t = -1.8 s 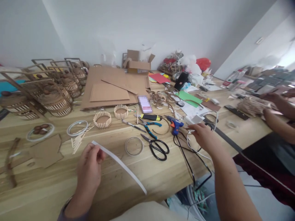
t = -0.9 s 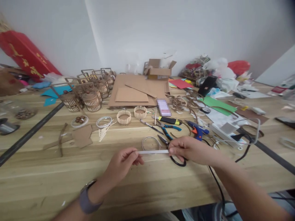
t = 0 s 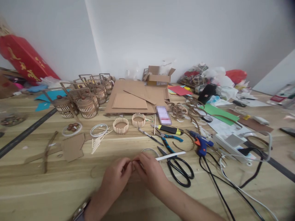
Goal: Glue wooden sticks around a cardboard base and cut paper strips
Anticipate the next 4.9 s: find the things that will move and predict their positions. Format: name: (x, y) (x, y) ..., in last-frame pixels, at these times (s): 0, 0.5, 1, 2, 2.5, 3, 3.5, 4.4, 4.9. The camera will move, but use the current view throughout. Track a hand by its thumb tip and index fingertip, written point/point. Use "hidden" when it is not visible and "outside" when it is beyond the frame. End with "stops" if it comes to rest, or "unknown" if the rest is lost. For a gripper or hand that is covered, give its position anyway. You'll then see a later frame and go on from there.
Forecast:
left hand: (130, 163)/(133, 168) (132, 164)/(132, 167) (132, 164)/(132, 167) (136, 171)/(133, 175) (136, 173)/(133, 176) (135, 173)/(132, 176) (134, 171)/(132, 174) (135, 172)/(132, 174) (134, 174)/(132, 175)
right hand: (136, 162)/(133, 165) (135, 161)/(135, 167) (135, 162)/(138, 169) (137, 168)/(140, 172) (138, 169)/(140, 173) stops

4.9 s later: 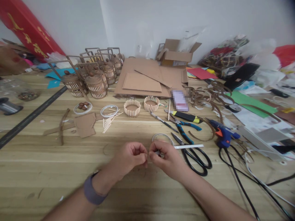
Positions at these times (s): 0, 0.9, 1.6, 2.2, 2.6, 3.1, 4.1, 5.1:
brown paper strip: (177, 147) (171, 138) (166, 132) (166, 131) (165, 132) stops
left hand: (148, 157)/(146, 158) (144, 153)/(143, 153) (143, 151)/(144, 155) (141, 149)/(143, 155) (140, 150)/(144, 156) (143, 150)/(145, 154) stops
right hand: (151, 154)/(154, 159) (150, 149)/(147, 153) (149, 147)/(146, 151) (149, 147)/(146, 151) (149, 148)/(147, 154) (149, 147)/(146, 151) stops

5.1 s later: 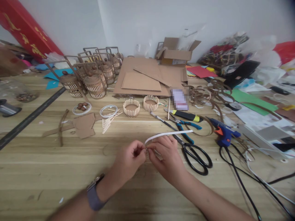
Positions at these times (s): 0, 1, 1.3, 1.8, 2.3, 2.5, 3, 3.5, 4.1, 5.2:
brown paper strip: (166, 133) (162, 126) (167, 130) (160, 137) (158, 130) (188, 128) (168, 115) (165, 115) (161, 167) (154, 170)
round wooden stick basket: (151, 103) (151, 103) (151, 103) (151, 103) (151, 103) (151, 103) (150, 103) (141, 123) (129, 131) (132, 130)
white tape backing strip: hidden (197, 116) (222, 119) (235, 111) hidden hidden hidden hidden hidden hidden
left hand: (145, 151)/(144, 154) (136, 138)/(132, 148) (136, 141)/(131, 149) (135, 141)/(130, 150) (134, 139)/(130, 144) (130, 133)/(130, 137) (133, 134)/(133, 137) (131, 142)/(123, 118) (127, 129)/(124, 121) (129, 132)/(124, 122)
right hand: (150, 148)/(147, 151) (208, 115)/(208, 119) (239, 113)/(234, 118) (230, 113)/(226, 116) (162, 127)/(157, 130) (167, 101)/(165, 104) (152, 109)/(155, 110) (162, 119)/(162, 122) (154, 155)/(157, 159) (141, 155)/(148, 161)

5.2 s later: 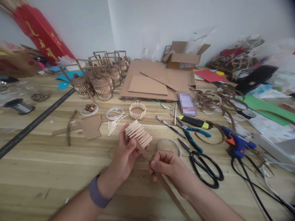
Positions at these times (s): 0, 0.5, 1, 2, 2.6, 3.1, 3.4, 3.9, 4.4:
brown paper strip: (161, 179) (162, 180) (149, 157) (148, 158) (152, 158) (169, 177) (170, 183) (166, 181) (174, 179)
round wooden stick basket: (139, 136) (140, 137) (143, 141) (145, 142) (147, 140) (145, 139) (145, 139) (143, 137) (138, 134)
left hand: (136, 138)/(130, 126) (138, 137)/(131, 126) (137, 136)/(137, 128) (138, 140)/(140, 127) (153, 159)/(138, 126) (149, 156)/(138, 128) (147, 156)/(139, 131) (148, 152)/(138, 129) (143, 147)/(136, 128)
right hand: (148, 163)/(155, 169) (147, 163)/(155, 169) (145, 160)/(155, 165) (147, 158)/(153, 163) (150, 157)/(153, 163) (155, 152)/(152, 159) (155, 150)/(152, 160) (152, 156)/(150, 157) (151, 160)/(151, 151)

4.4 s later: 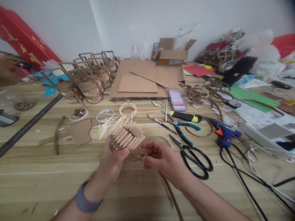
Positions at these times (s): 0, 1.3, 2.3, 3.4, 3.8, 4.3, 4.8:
brown paper strip: (161, 176) (141, 157) (138, 155) (138, 150) (138, 153) stops
round wooden stick basket: (126, 134) (133, 140) (135, 138) (124, 131) (129, 136) (132, 139) (134, 139)
left hand: (130, 148)/(124, 129) (128, 147)/(138, 139) (130, 144)/(123, 128) (128, 141)/(122, 126) (130, 146)/(129, 128) (130, 150)/(133, 129) (128, 144)/(129, 130)
right hand: (139, 160)/(141, 151) (140, 152)/(143, 155) (141, 151)/(141, 148) (146, 149)/(146, 148) (147, 148)/(146, 151) (146, 148)/(146, 151) (144, 150)/(145, 154)

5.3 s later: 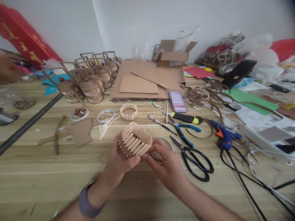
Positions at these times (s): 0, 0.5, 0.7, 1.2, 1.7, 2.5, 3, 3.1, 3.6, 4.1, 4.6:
brown paper strip: (141, 157) (137, 152) (135, 151) (138, 152) (141, 155) (141, 158) (134, 151) (133, 147) (133, 144) (132, 146) (137, 160)
round wooden stick basket: (135, 141) (130, 136) (126, 132) (131, 136) (136, 139) (134, 142) (119, 133) (118, 129) (116, 128) (118, 130) (126, 143)
left hand: (140, 155)/(129, 132) (130, 143)/(122, 128) (128, 138)/(118, 125) (129, 142)/(127, 129) (135, 147)/(131, 130) (143, 156)/(125, 129) (125, 147)/(115, 126) (118, 140)/(114, 123) (114, 134)/(113, 124) (108, 134)/(116, 125) (107, 142)/(128, 136)
right hand: (145, 153)/(147, 159) (143, 155)/(145, 160) (142, 158)/(144, 164) (144, 152)/(147, 157) (144, 152)/(147, 157) (144, 157)/(143, 158) (145, 157)/(144, 140) (144, 156)/(147, 144) (153, 154)/(157, 157) (153, 146)/(153, 151) (150, 150)/(150, 155)

